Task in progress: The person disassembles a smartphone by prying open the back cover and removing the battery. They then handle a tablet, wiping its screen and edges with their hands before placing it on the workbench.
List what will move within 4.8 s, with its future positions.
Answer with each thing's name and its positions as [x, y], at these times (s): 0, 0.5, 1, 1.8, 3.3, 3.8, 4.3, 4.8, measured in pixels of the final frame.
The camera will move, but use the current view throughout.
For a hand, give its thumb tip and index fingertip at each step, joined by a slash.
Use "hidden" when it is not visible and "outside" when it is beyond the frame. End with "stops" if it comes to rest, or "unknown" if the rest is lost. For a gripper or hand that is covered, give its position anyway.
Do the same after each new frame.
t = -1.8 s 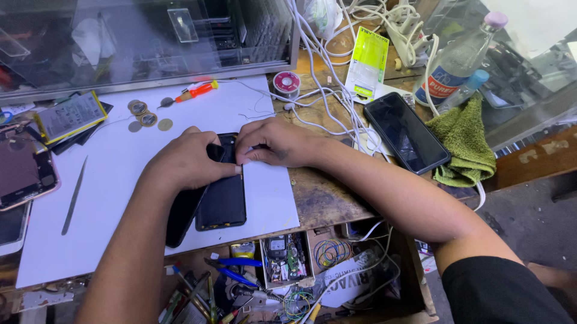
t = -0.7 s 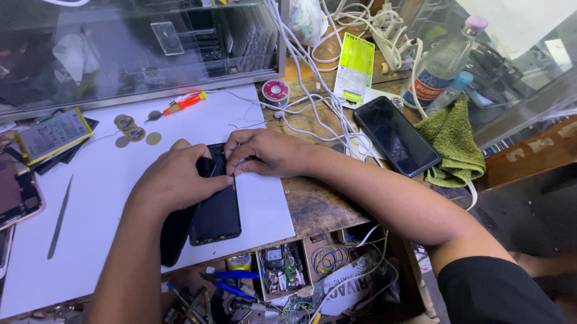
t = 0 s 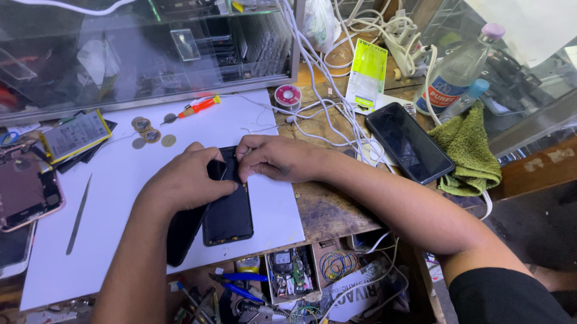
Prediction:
left hand: [234, 191]/[221, 168] [231, 189]/[222, 166] [232, 149]/[202, 144] [259, 143]/[222, 140] [231, 144]/[231, 146] [238, 153]/[238, 154] [242, 154]/[235, 151] [240, 171]/[206, 168]
right hand: [252, 175]/[245, 182] [254, 178]/[248, 183] [252, 180]/[245, 185] [256, 179]/[244, 184] [253, 180]/[252, 172] [254, 178]/[256, 164] [255, 177]/[255, 157] [253, 171]/[251, 150]

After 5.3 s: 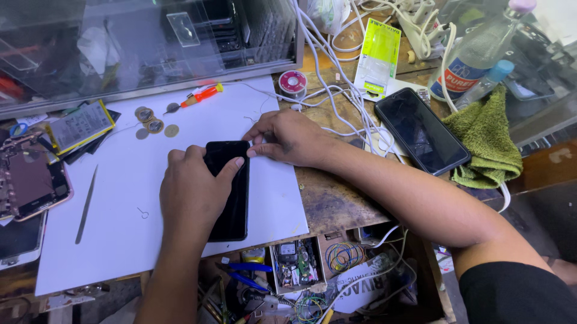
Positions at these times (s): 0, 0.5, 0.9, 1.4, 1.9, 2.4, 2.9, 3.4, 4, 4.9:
black smartphone with blue frame: [226, 191] [226, 191] [223, 188] [197, 169] [226, 173] [239, 188] [238, 191] [236, 179] [236, 174] [241, 180]
left hand: [240, 161]/[200, 154] [236, 159]/[202, 156] [218, 154]/[200, 147] [184, 129]/[189, 121] [206, 136]/[213, 124] [221, 149]/[227, 130] [218, 154]/[218, 133] [209, 125]/[227, 139] [207, 119]/[228, 134] [207, 136]/[224, 141]
right hand: [251, 156]/[246, 140] [251, 159]/[252, 141] [251, 158]/[249, 140] [245, 125]/[246, 131] [255, 109]/[257, 158] [251, 124]/[273, 168] [249, 128]/[270, 171] [252, 116]/[264, 166] [241, 178]/[228, 178] [252, 195]/[224, 193]

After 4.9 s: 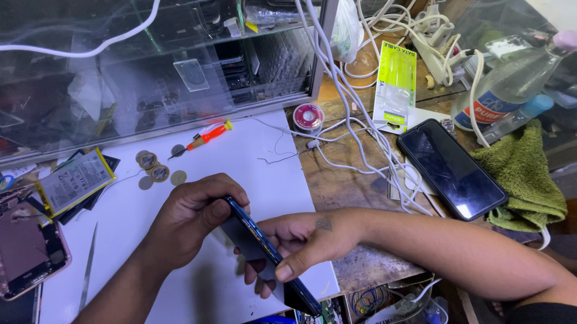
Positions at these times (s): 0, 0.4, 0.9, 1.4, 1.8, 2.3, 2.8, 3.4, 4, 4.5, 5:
black smartphone with blue frame: [267, 255] [266, 258] [266, 270] [268, 272] [267, 240] [266, 245] [269, 237] [283, 243] [298, 257] [302, 273] [300, 265]
left hand: [226, 206]/[244, 204] [241, 251]/[246, 222] [244, 269]/[246, 243] [248, 269]/[249, 248] [228, 200]/[236, 181] [232, 200]/[230, 183] [223, 187]/[233, 179] [225, 211]/[245, 203] [237, 238]/[238, 250] [240, 268]/[251, 267] [229, 250]/[250, 252]
right hand: [283, 278]/[247, 265] [282, 283]/[249, 269] [291, 297]/[250, 276] [295, 302]/[251, 279] [287, 254]/[247, 261] [275, 273]/[240, 247] [271, 242]/[241, 255] [282, 243]/[255, 261] [294, 266]/[280, 284] [295, 288]/[282, 297] [297, 280]/[286, 291]

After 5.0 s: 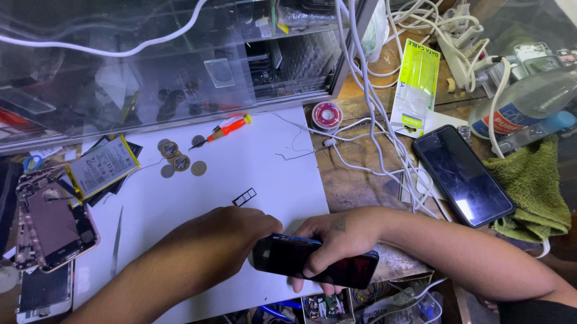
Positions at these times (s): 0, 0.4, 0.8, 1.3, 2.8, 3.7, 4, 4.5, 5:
black smartphone with blue frame: [314, 261] [299, 233] [299, 227] [249, 222] [435, 315] [182, 319] [170, 274] [167, 279] [253, 222]
large black tablet with silver edge: hidden hidden hidden outside [526, 259] [333, 221] [328, 217] [300, 216] [298, 231]
left hand: [245, 242]/[264, 244] [260, 200]/[258, 185] [304, 214]/[278, 162] [262, 169]/[246, 163] [454, 255]/[464, 253] [220, 234]/[216, 216] [242, 218]/[232, 208] [201, 203]/[175, 206] [247, 143]/[268, 158]
right hand: [310, 275]/[298, 284] [286, 252]/[263, 232] [302, 253]/[274, 245] [308, 194]/[263, 208] [304, 152]/[289, 183] [329, 121]/[310, 139] [319, 135]/[311, 123] [304, 159]/[319, 114] [292, 180]/[298, 144]

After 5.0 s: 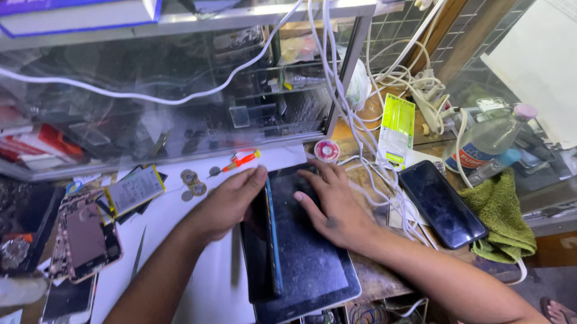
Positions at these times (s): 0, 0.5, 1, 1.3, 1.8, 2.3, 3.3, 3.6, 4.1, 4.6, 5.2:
black smartphone with blue frame: [263, 236] [306, 213] [303, 219] [304, 225] [304, 238] [293, 183] [315, 190] [315, 190] [313, 192] [308, 189] [297, 203]
large black tablet with silver edge: [300, 245] [295, 225] stops
left hand: [262, 170]/[277, 184] [265, 180]/[278, 175] [256, 194]/[273, 187] [260, 206]/[272, 200] [270, 228]/[278, 229] [256, 205]/[272, 193] [306, 240]/[305, 238] [308, 244]/[308, 232] [306, 244]/[307, 235] [295, 227]/[288, 232] [272, 188]/[273, 168]
right hand: [297, 200]/[302, 172] [308, 222]/[281, 218] [314, 233]/[267, 222] [319, 238]/[273, 236] [314, 239]/[292, 255] [316, 187]/[307, 185] [305, 219]/[329, 149] [306, 224]/[328, 154] [308, 227]/[326, 156] [309, 200]/[323, 153] [293, 228]/[305, 168]

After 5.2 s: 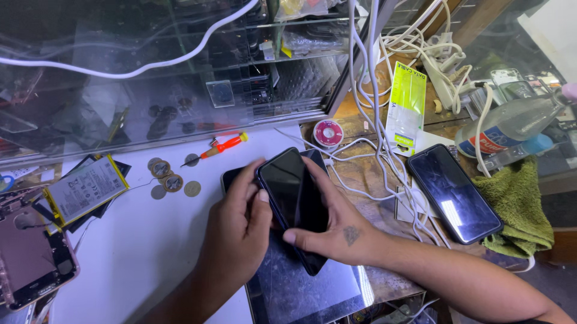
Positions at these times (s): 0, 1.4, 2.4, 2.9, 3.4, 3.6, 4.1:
black smartphone with blue frame: [296, 207] [286, 210] [271, 191] [287, 201] [288, 196] [287, 197] [282, 200]
left hand: [264, 192]/[264, 163] [241, 200]/[247, 191] [246, 234]/[256, 207] [275, 225]/[290, 217] [251, 183]/[261, 156] [243, 180]/[263, 162] [232, 189]/[246, 182]
right hand: [291, 238]/[303, 159] [308, 240]/[286, 178] [300, 211]/[301, 141] [291, 253]/[291, 158] [292, 244]/[289, 155] [296, 243]/[287, 159] [304, 243]/[280, 164]

